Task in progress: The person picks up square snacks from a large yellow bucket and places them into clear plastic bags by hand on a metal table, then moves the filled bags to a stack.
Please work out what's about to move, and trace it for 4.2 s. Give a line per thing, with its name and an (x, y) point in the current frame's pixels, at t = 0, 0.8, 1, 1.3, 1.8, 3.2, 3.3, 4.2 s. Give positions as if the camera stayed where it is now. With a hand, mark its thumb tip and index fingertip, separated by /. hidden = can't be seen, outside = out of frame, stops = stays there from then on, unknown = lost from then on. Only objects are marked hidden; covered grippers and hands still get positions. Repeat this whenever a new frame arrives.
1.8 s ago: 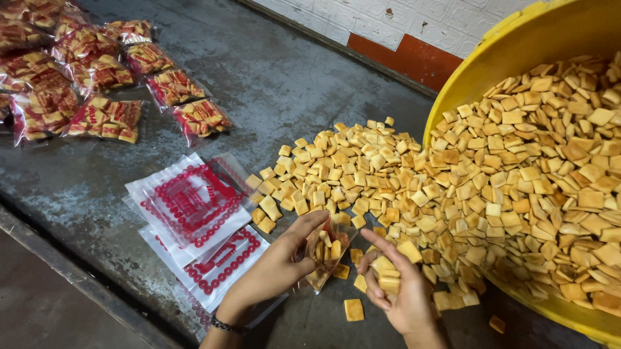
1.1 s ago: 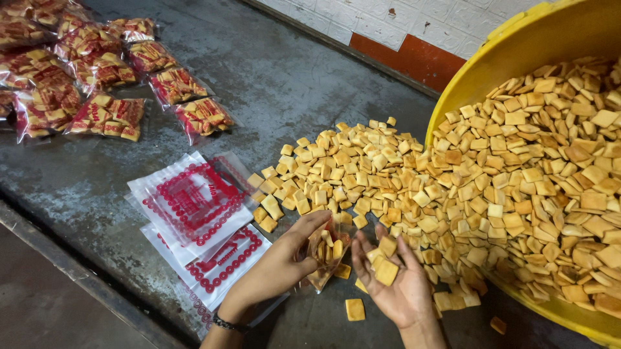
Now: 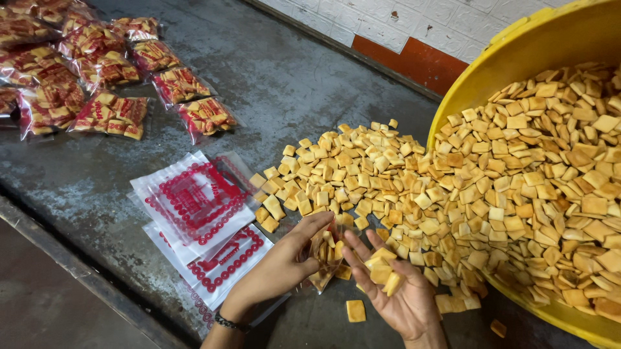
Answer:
clear red-printed snack bag: (326, 256) (325, 256) (326, 257) (326, 256) (330, 254) (358, 274) (359, 272) (311, 247)
handful of square crackers: (383, 269) (387, 281) (387, 281) (385, 284) (380, 278) (398, 236) (390, 237) hidden
left hand: (313, 269)/(338, 221) (315, 269)/(338, 221) (315, 269)/(338, 222) (317, 269)/(338, 221) (314, 271)/(340, 222) (353, 280)/(383, 223) (358, 274)/(380, 222) (276, 224)/(304, 194)
right hand: (389, 266)/(371, 239) (397, 288)/(369, 244) (399, 292)/(366, 245) (400, 299)/(363, 242) (380, 273)/(368, 255) (372, 246)/(367, 229) (372, 239)/(369, 237) (352, 257)/(358, 248)

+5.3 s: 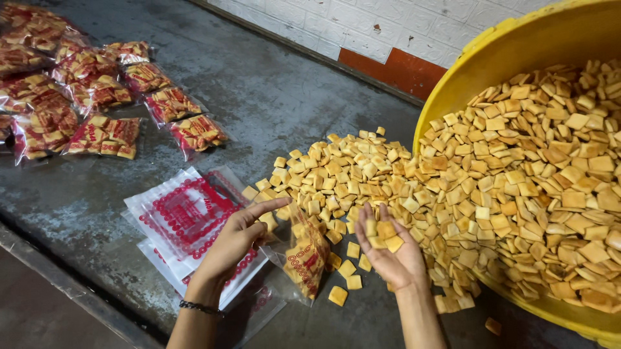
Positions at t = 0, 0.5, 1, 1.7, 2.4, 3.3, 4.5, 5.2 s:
clear red-printed snack bag: (302, 256) (302, 257) (302, 256) (303, 257) (301, 257) (302, 259) (330, 258) (407, 246)
handful of square crackers: (383, 235) (381, 235) (373, 239) (375, 242) (372, 254) (378, 254) (407, 230) hidden
left hand: (266, 233)/(292, 208) (267, 236)/(293, 209) (267, 235)/(293, 210) (268, 235)/(294, 212) (268, 238)/(296, 211) (268, 238)/(294, 214) (315, 255)/(354, 214) unknown
right hand: (390, 222)/(385, 208) (403, 219)/(379, 206) (378, 235)/(361, 215) (376, 238)/(363, 217) (351, 255)/(352, 251) (389, 257)/(367, 224) (415, 261)/(415, 218) (446, 219)/(441, 224)

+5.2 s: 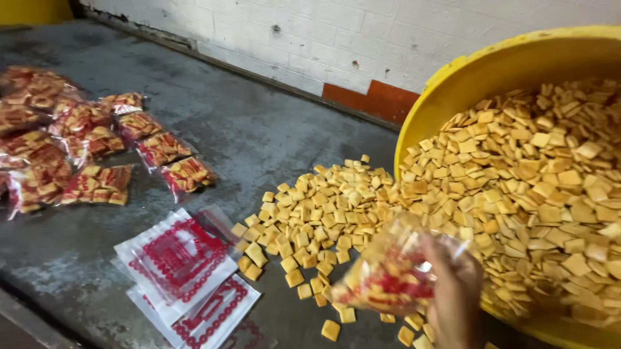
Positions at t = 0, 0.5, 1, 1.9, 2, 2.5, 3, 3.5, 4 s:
clear red-printed snack bag: (393, 273) (390, 279) (355, 276) (347, 289) (344, 288) (338, 273) (336, 256) (318, 242) (323, 263)
right hand: (427, 244)/(423, 249) (434, 239)/(419, 261) (366, 267)/(355, 262) (383, 249)/(354, 258) (364, 270)/(353, 260) (365, 255)/(344, 264) (367, 269)/(357, 264) (357, 252)/(366, 273) (344, 254)/(349, 242)

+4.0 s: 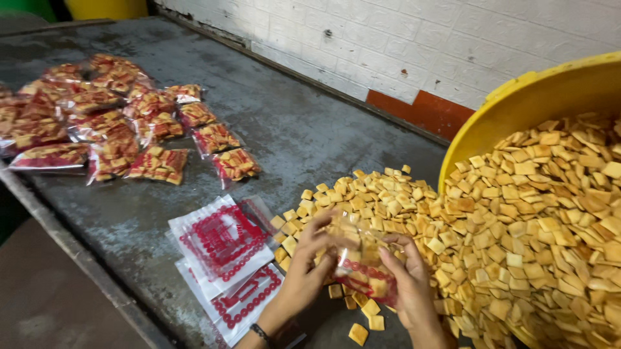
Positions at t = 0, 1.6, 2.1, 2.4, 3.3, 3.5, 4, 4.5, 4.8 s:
clear red-printed snack bag: (363, 264) (114, 195) stops
right hand: (382, 259)/(387, 248) (314, 296)/(302, 291) (309, 298)/(296, 293) (309, 300)/(298, 294) (271, 246)/(273, 223) (287, 261)/(289, 237) (385, 291)/(375, 277) (408, 298)/(409, 285) (416, 301)/(416, 288)

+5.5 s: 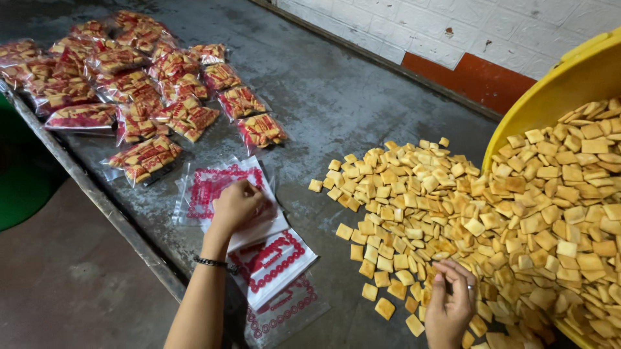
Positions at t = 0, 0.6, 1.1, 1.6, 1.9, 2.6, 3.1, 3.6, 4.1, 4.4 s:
clear red-printed snack bag: (221, 192) (220, 189) (218, 191) (223, 189) (251, 170) (299, 182) (295, 181) (292, 182) (291, 184) (315, 222)
handful of square crackers: hidden hidden (401, 275) (406, 279) (436, 278) (436, 281) (435, 280) (426, 274) (424, 279) (398, 273)
left hand: (259, 201)/(255, 207) (266, 205)/(253, 207) (252, 197)/(250, 191) (242, 181)/(241, 176) (236, 179)/(250, 167) (324, 215)/(332, 204) (318, 209)/(322, 198) (315, 215)/(325, 203) (314, 219)/(326, 198) (353, 262)/(369, 253)
right hand: (442, 279)/(436, 271) (438, 279)/(431, 272) (393, 279)/(401, 267) (396, 281)/(399, 269) (434, 270)/(429, 272) (460, 269)/(425, 262) (458, 272)/(435, 259) (436, 280)/(424, 251) (428, 281)/(416, 252) (408, 261)/(385, 248)

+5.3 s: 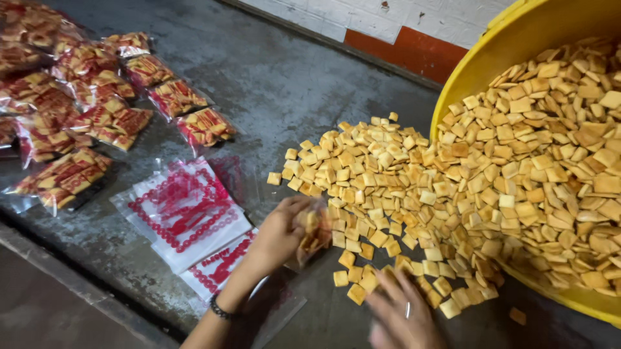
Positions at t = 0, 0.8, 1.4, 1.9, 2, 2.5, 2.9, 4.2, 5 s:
handful of square crackers: hidden (415, 222) (403, 222) (369, 246) (372, 237) (334, 223) hidden hidden hidden
handful of square crackers: hidden hidden hidden hidden hidden hidden hidden (376, 255) (389, 230)
left hand: (294, 235)/(316, 210) (298, 235)/(317, 207) (301, 237)/(320, 208) (303, 236)/(321, 208) (306, 239)/(326, 211) (313, 247)/(334, 215) (304, 230)/(319, 205) (306, 228)/(322, 207) (300, 233)/(324, 208)
right hand: (372, 322)/(364, 291) (423, 207)/(411, 214) (416, 206)/(395, 193) (359, 258)/(360, 255) (360, 248)/(359, 248) (338, 192)/(333, 201) (339, 229)/(347, 206) (394, 237)/(384, 230) (415, 214)/(397, 212)

